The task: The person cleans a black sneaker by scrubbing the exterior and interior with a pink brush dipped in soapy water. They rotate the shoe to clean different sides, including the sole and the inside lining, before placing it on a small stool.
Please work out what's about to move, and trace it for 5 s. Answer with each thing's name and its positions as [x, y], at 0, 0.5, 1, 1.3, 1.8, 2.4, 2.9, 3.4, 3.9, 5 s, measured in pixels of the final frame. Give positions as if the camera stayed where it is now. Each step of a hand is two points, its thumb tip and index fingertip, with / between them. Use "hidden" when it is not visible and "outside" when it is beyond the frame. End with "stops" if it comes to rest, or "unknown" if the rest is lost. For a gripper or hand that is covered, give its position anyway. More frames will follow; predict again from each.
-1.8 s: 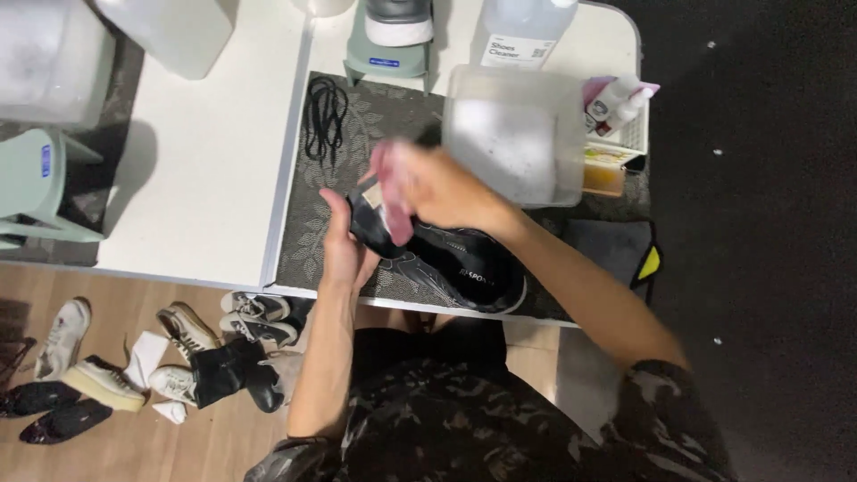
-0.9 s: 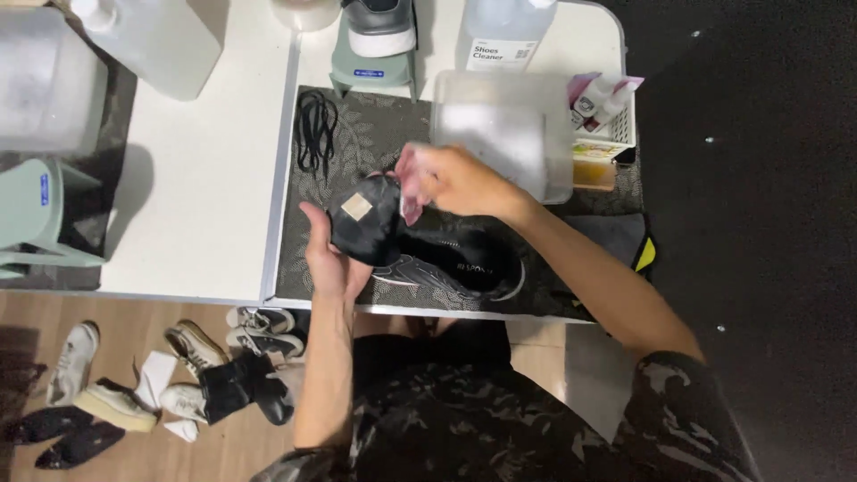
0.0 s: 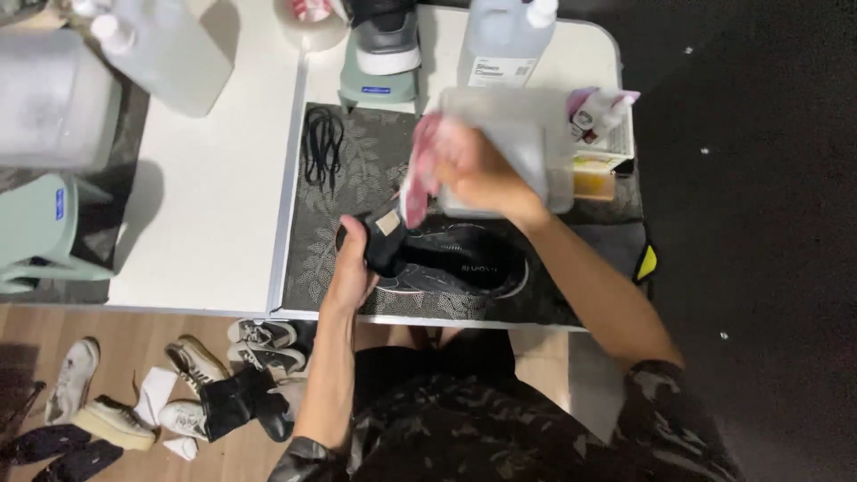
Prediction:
pink scrub brush: [420, 174] [414, 195] [395, 232] [383, 241] [379, 230] [376, 216] [397, 139] [383, 155] [398, 171] [420, 134]
left hand: [350, 205]/[408, 204] [317, 206]/[381, 186] [325, 192]/[391, 171] [312, 168]/[385, 200] [308, 198]/[382, 194] [304, 192]/[383, 182] [327, 214]/[382, 186] [326, 226]/[364, 193] [306, 224]/[355, 189] [320, 222]/[364, 192]
right hand: [418, 156]/[410, 154] [427, 176]/[410, 181] [390, 230]/[379, 237] [382, 251]/[365, 241] [377, 217]/[367, 232] [384, 198]/[354, 194] [396, 134]/[402, 113] [381, 141]/[386, 113] [399, 160]/[399, 123] [430, 109]/[442, 88]

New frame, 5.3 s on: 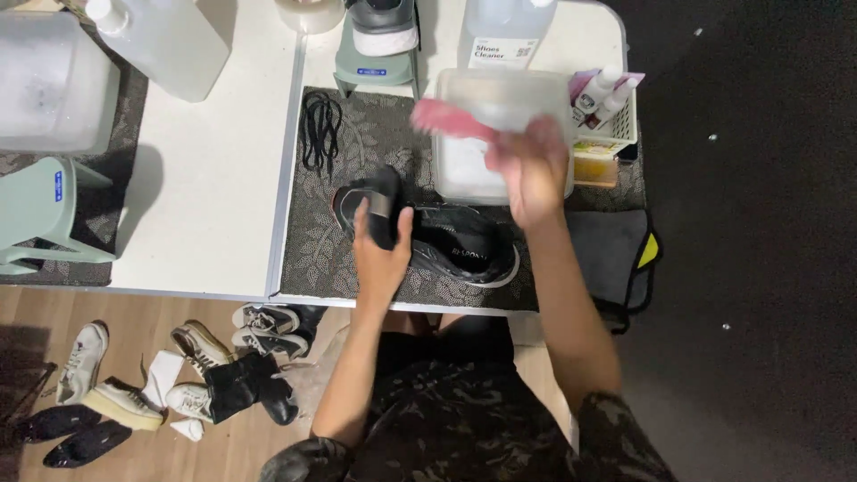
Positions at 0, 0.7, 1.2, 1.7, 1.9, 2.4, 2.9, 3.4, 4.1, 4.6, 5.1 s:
black sneaker: [426, 241] [427, 258] [421, 258] [419, 261] [416, 260] [417, 258] [425, 266] [421, 259] stops
pink scrub brush: [469, 129] [436, 209] [414, 221] [407, 233] [421, 221] [439, 212] [395, 240] [438, 191] [406, 226] [415, 238] [418, 230]
left hand: [410, 211]/[371, 199] [379, 171]/[394, 170] [352, 173]/[392, 175] [342, 179]/[392, 174] [338, 179]/[385, 170] [334, 181]/[385, 169] [348, 187]/[397, 187] [338, 187]/[392, 183] [336, 194]/[386, 189] [332, 191]/[377, 182] [332, 191]/[378, 179]
right hand: [506, 133]/[526, 140] [451, 215]/[447, 214] [441, 225]/[434, 227] [427, 234]/[425, 231] [454, 221]/[447, 225] [486, 205]/[486, 228] [421, 233]/[421, 235] [465, 181]/[463, 193] [433, 230]/[423, 230] [433, 242]/[434, 239] [452, 231]/[441, 235]

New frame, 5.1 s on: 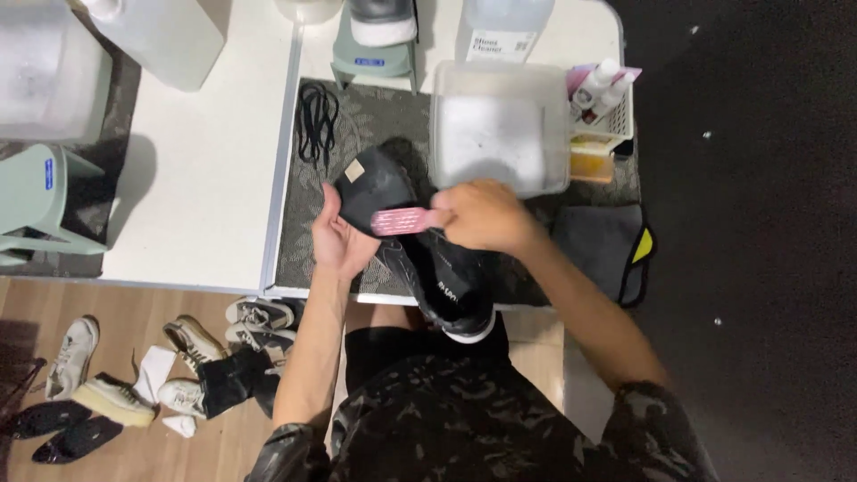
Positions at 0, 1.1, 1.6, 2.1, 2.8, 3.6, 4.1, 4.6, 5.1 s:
pink scrub brush: [415, 220] [518, 166] [483, 228] [455, 250] [521, 190] [488, 131] [491, 141] [483, 132] [492, 135]
left hand: [328, 179]/[375, 167] [409, 209]/[409, 200] [355, 254]/[315, 228] [407, 229]/[418, 208] [362, 232]/[363, 218] [418, 281]/[412, 289] [417, 283]/[418, 276] [417, 284]/[419, 282] [417, 274]/[420, 293]
right hand: [449, 221]/[438, 226] [535, 194]/[523, 180] [507, 245]/[494, 232] [463, 259]/[471, 263] [536, 206]/[552, 224] [485, 160]/[490, 127] [511, 167]/[501, 112] [502, 169]/[491, 120] [490, 162]/[499, 157]

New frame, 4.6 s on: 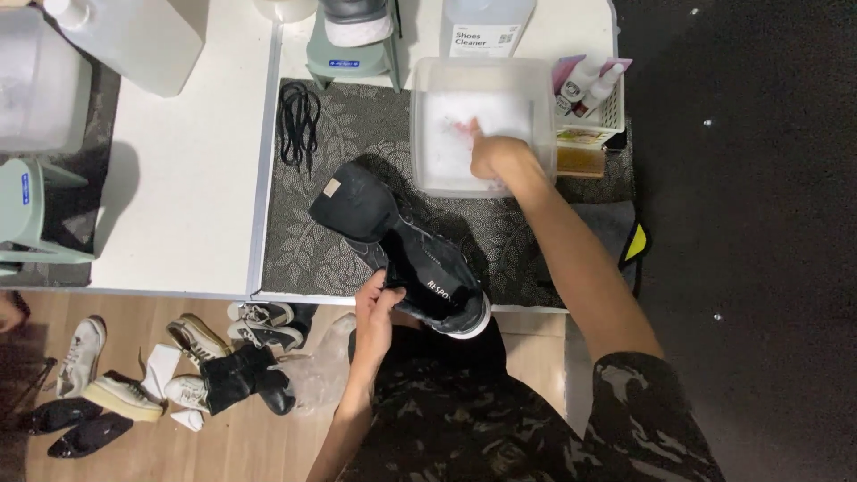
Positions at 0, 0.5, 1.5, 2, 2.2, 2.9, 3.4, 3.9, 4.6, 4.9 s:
pink scrub brush: [469, 133] [475, 138] [496, 105] [491, 104] [494, 109] [497, 104] [500, 99] [494, 128] [420, 251] [412, 266]
left hand: [402, 291]/[403, 290] [399, 284]/[402, 303] [399, 281]/[398, 303] [399, 281]/[395, 302] [398, 282]/[395, 304] [399, 283]/[396, 304] [392, 285]/[392, 306] [400, 292]/[402, 287] [396, 284]/[404, 289] [396, 290]/[375, 278]
right hand: [488, 170]/[478, 119] [473, 167]/[484, 159] [479, 124]/[484, 131] [498, 113]/[504, 123] [507, 115]/[511, 129] [506, 123]/[515, 119] [495, 127]/[497, 131] [476, 135]/[482, 168] [431, 268]/[434, 246] [425, 289]/[426, 261]

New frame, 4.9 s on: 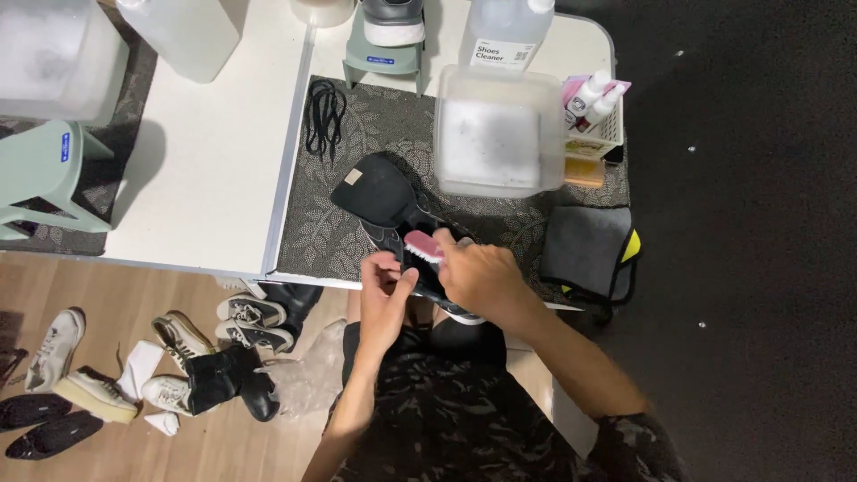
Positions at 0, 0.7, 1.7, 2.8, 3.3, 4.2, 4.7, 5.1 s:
pink scrub brush: [430, 249] [412, 228] [418, 235] hidden [417, 260] [430, 235] stops
left hand: [413, 272]/[392, 262] [409, 271]/[368, 232] [397, 267]/[371, 232] [400, 261]/[377, 227] [401, 262]/[365, 217] [402, 270]/[363, 217] [404, 267]/[385, 218] [404, 266]/[386, 216]
right hand: [442, 269]/[443, 246] [421, 253]/[424, 254] [429, 265]/[430, 276] [417, 240]/[414, 246] [434, 287]/[432, 289] [431, 264]/[425, 271] [420, 237]/[422, 250] [422, 247]/[427, 261]

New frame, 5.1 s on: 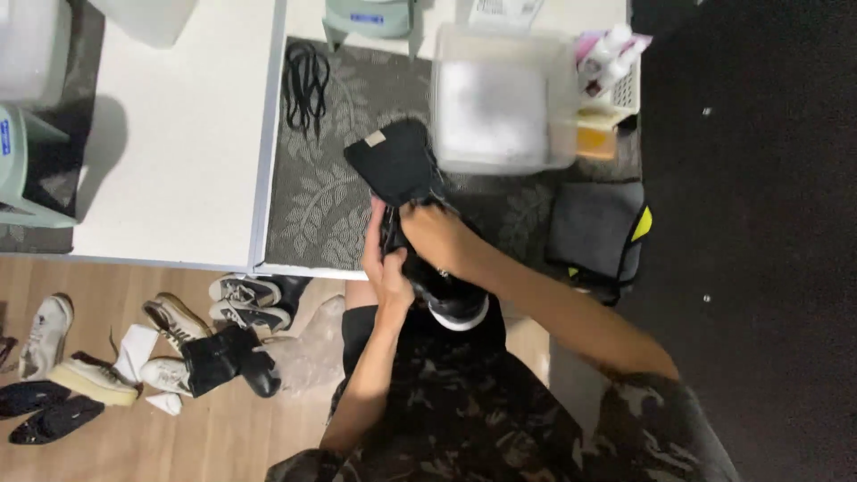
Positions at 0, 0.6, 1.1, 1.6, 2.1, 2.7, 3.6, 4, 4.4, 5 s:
pink scrub brush: [422, 209] [416, 209] hidden hidden hidden [426, 190] [437, 228] [441, 189] [441, 203] [442, 228]
left hand: [401, 249]/[381, 194] [396, 246]/[380, 211] [503, 310]/[411, 248] [489, 316]/[414, 260] [482, 316]/[413, 255] [491, 310]/[403, 256] [497, 311]/[409, 256] [492, 313]/[413, 259] [492, 309]/[408, 249] [485, 311]/[402, 250]
right hand: [421, 227]/[426, 241] [424, 231]/[430, 242] [433, 269]/[431, 267] [427, 243]/[429, 247] [428, 242]/[433, 248] [428, 219]/[432, 203] [435, 261]/[439, 279] [440, 209]/[438, 216] [422, 240]/[431, 253] [433, 239]/[445, 253]

